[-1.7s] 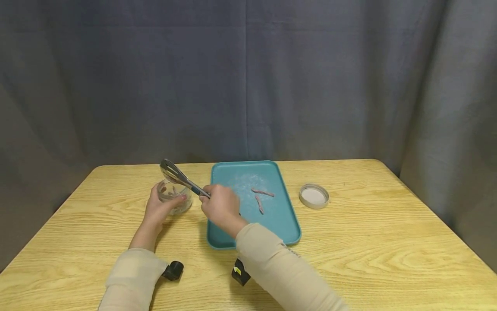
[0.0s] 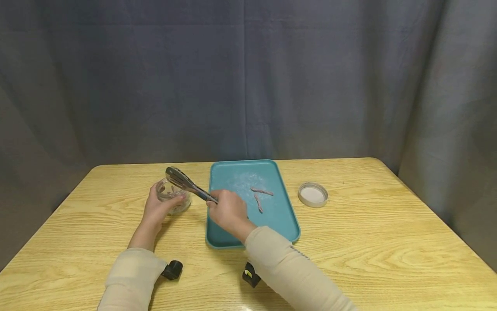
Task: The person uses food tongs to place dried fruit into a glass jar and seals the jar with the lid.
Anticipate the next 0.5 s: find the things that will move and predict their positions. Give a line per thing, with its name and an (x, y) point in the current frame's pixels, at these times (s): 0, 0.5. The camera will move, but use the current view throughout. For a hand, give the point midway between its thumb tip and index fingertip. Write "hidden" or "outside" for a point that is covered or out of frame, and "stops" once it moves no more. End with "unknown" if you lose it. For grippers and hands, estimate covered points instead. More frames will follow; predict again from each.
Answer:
metal food tongs: (200, 193) (214, 182)
right hand: (211, 195) (220, 187)

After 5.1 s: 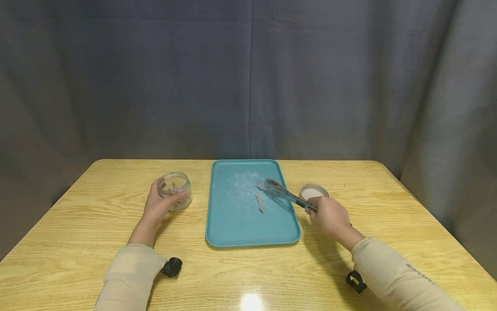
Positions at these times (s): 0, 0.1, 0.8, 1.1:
metal food tongs: (299, 200) (300, 199) (298, 176) hidden
pink dried fruit strip: (267, 187) (268, 186) (262, 157) hidden
right hand: (304, 207) (305, 205) (303, 183) unknown

